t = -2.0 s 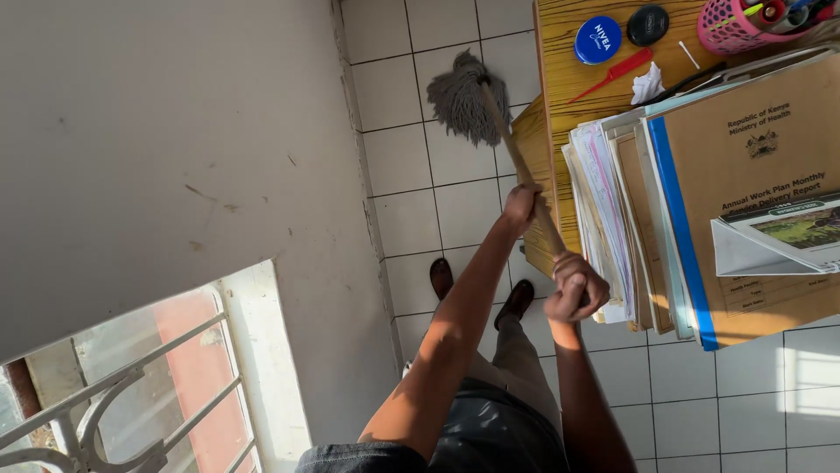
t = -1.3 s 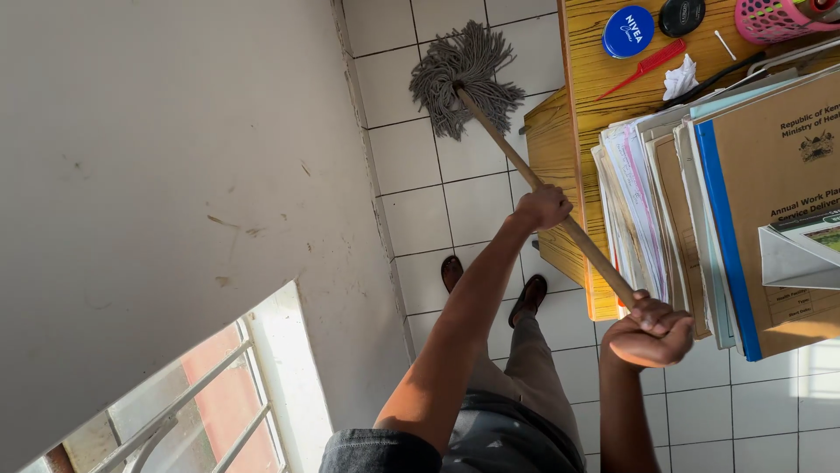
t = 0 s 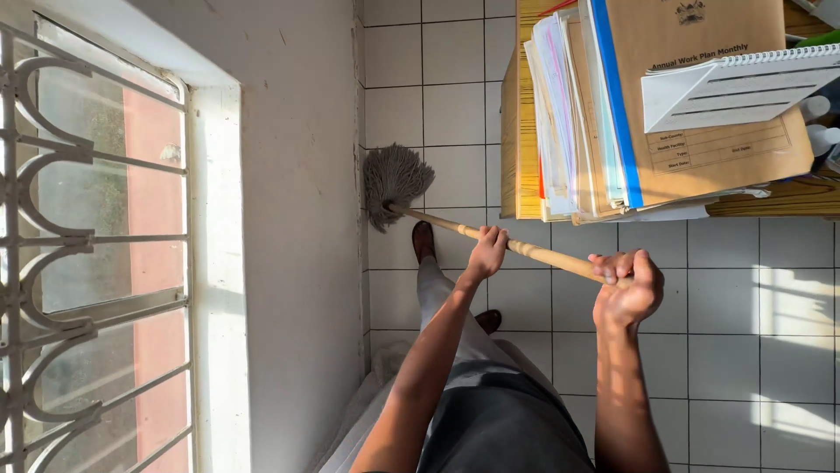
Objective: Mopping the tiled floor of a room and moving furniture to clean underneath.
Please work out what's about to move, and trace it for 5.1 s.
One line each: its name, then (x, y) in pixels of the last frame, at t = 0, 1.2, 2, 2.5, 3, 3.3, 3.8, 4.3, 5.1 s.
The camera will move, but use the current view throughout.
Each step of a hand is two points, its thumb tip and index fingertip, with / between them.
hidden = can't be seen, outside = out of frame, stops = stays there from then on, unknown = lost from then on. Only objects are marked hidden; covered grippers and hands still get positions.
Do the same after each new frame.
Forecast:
grey string mop with wooden handle: (457, 227) (458, 154) (458, 247) (475, 323) (472, 284) (443, 251) (466, 316) (531, 336) (470, 227)
left hand: (505, 235)/(505, 235) (464, 190)/(471, 189) (479, 256)/(485, 264) (518, 309)/(518, 308) (504, 280)/(500, 269) (470, 253)/(471, 256) (492, 290)/(497, 296) (555, 320)/(551, 301) (494, 254)/(496, 248)
right hand: (642, 254)/(624, 275) (466, 259)/(465, 265) (573, 365)/(559, 380) (677, 405)/(656, 419) (647, 440)/(618, 448) (591, 378)/(574, 391) (656, 369)/(646, 388) outside (559, 338)/(557, 348)

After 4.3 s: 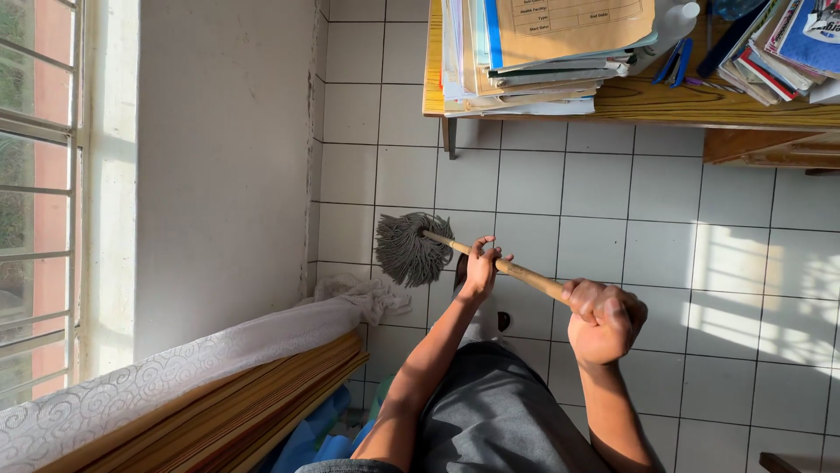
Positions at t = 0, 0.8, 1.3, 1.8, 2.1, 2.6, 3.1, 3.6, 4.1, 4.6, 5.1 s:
grey string mop with wooden handle: (457, 246) (409, 161) (490, 250) (547, 244) (531, 193) (541, 134) (535, 186) (572, 184) (542, 138) (550, 160) (595, 245)
left hand: (498, 254)/(495, 239) (444, 201)/(447, 197) (532, 255)/(534, 259) (555, 259)/(557, 263) (536, 222)/(536, 226) (546, 166)/(522, 154) (563, 227)/(557, 236) (580, 230)/(577, 238) (547, 178)/(519, 157) (544, 207)/(519, 184) (590, 268)/(587, 275)
right hand: (615, 300)/(608, 324) (481, 243)/(480, 253) (662, 329)/(648, 341) (646, 382)/(635, 388) (592, 317)/(592, 326) (593, 214)/(587, 220) (647, 298)/(639, 304) (642, 310)/(631, 311) (561, 210)/(561, 216) (585, 282)/(578, 291) (692, 386)/(677, 386)

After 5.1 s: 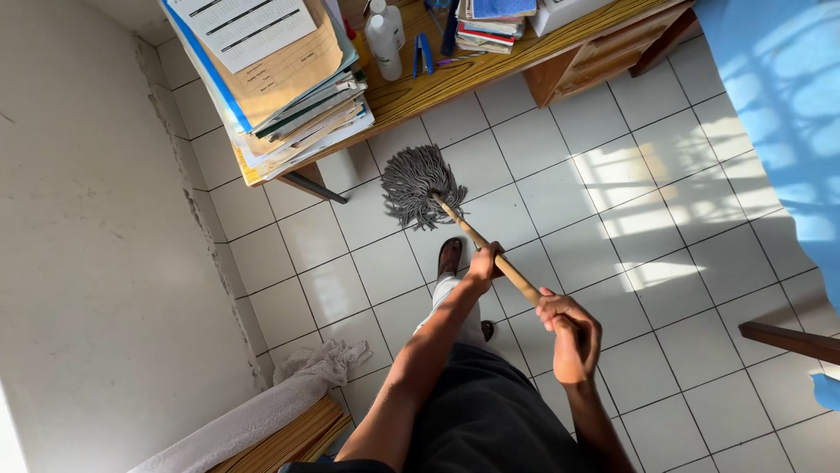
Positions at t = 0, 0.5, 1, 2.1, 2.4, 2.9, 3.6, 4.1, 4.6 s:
grey string mop with wooden handle: (470, 233) (443, 170) (464, 132) (517, 174) (525, 122) (537, 130) (555, 196) (540, 108) (545, 134)
left hand: (500, 246)/(503, 253) (461, 196)/(464, 201) (486, 165)/(459, 149) (535, 208)/(536, 215) (530, 150)/(530, 160) (548, 175)/(527, 173) (566, 235)/(564, 241) (529, 141)/(530, 147) (546, 177)/(532, 183)
right hand: (560, 320)/(549, 325) (493, 266)/(495, 273) (500, 186)/(494, 191) (598, 265)/(596, 265) (586, 198)/(583, 199) (587, 209)/(582, 213) (636, 296)/(623, 299) (579, 177)/(582, 176) (578, 213)/(581, 215)

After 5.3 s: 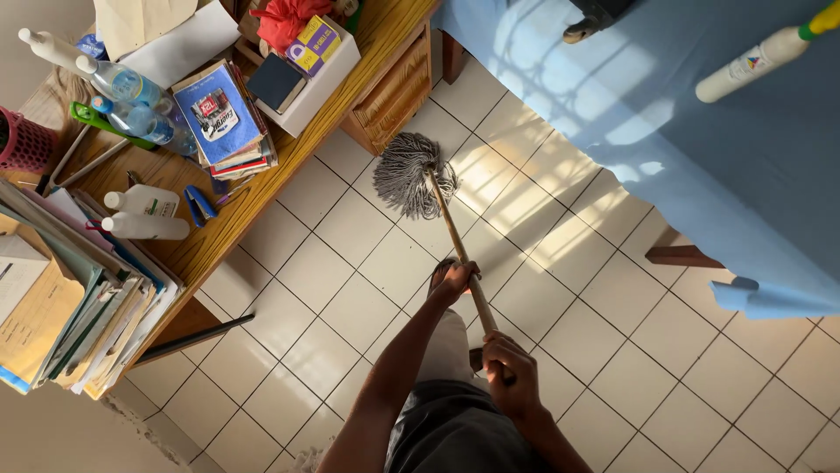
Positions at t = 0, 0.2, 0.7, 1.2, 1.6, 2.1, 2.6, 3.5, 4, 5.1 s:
grey string mop with wooden handle: (454, 236) (459, 204) (499, 161) (523, 191) (542, 212) (468, 200) (444, 241) (522, 320) (423, 287) (455, 360)
left hand: (478, 267)/(476, 272) (473, 233)/(476, 242) (521, 191)/(513, 202) (539, 226)/(521, 230) (564, 249)/(566, 254) (500, 225)/(499, 232) (477, 255)/(471, 265) (593, 325)/(584, 336) (481, 308)/(480, 312) (506, 353)/(513, 343)
right hand: (493, 358)/(491, 364) (472, 309)/(472, 317) (537, 250)/(536, 252) (569, 329)/(562, 337) (671, 335)/(646, 341) (625, 322)/(610, 325) (597, 330)/(591, 335) (736, 455)/(713, 448) (585, 436)/(571, 430) outside

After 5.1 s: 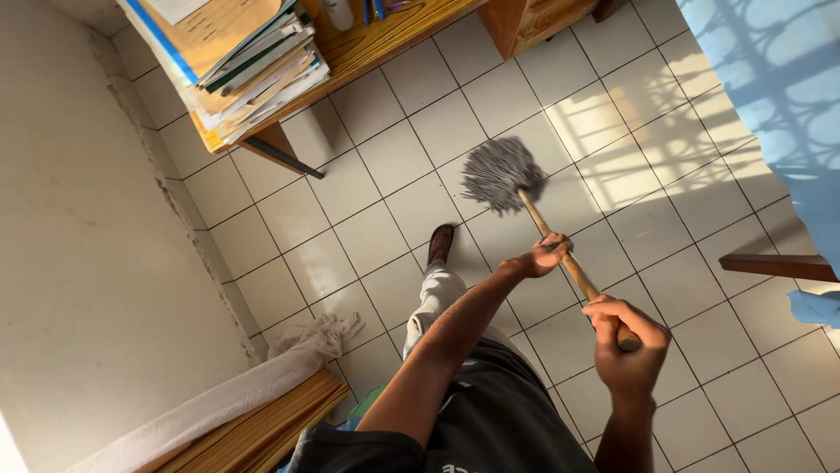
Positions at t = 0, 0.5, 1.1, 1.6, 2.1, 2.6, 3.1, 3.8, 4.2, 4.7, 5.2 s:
grey string mop with wooden handle: (541, 223) (500, 253) (413, 215) (419, 241) (476, 283) (414, 274) (319, 248) (372, 316) (409, 325) (380, 282) (357, 272)
left hand: (565, 251)/(570, 249) (573, 278)/(558, 291) (464, 235)/(464, 246) (474, 246)/(481, 250) (536, 276)/(541, 279) (498, 280)/(486, 300) (370, 242)/(376, 246) (422, 285)/(426, 284) (458, 282)/(468, 288) (429, 279)/(437, 286) (411, 289)/(411, 287)
right hand: (601, 309)/(589, 309) (634, 350)/(618, 340) (506, 323)/(494, 331) (543, 325)/(523, 318) (567, 345)/(544, 338) (588, 357)/(572, 362) (408, 284)/(408, 299) (468, 268)/(476, 290) (506, 295)/(524, 320) (477, 366)/(483, 371) (431, 349)/(436, 351)

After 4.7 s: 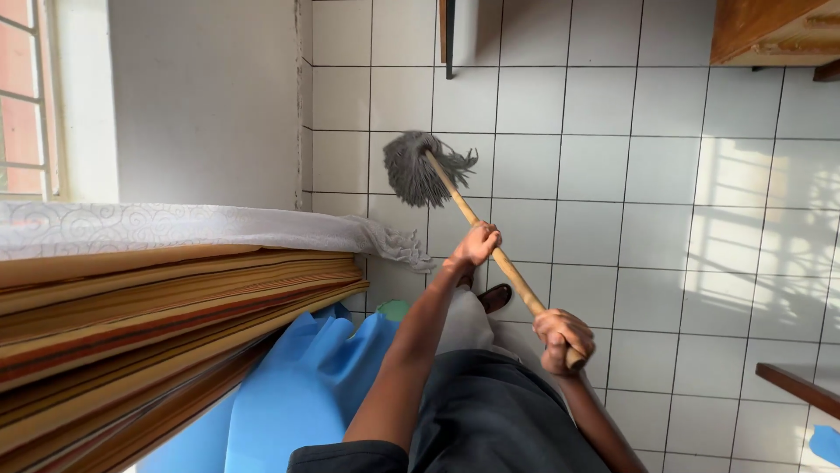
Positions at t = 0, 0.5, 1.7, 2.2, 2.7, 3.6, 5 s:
grey string mop with wooden handle: (466, 210) (433, 189) (521, 287) (493, 176) (523, 188) (595, 322) (615, 247)
left hand: (496, 233)/(496, 243) (463, 233)/(462, 232) (531, 287)/(531, 293) (492, 205)/(487, 200) (528, 242)/(532, 239) (598, 315)/(597, 322) (614, 277)/(603, 285)
right hand: (555, 328)/(545, 336) (474, 293)/(475, 298) (650, 466)/(644, 464) (511, 319)/(518, 322) (566, 345)/(560, 346) outside (733, 408)/(708, 405)

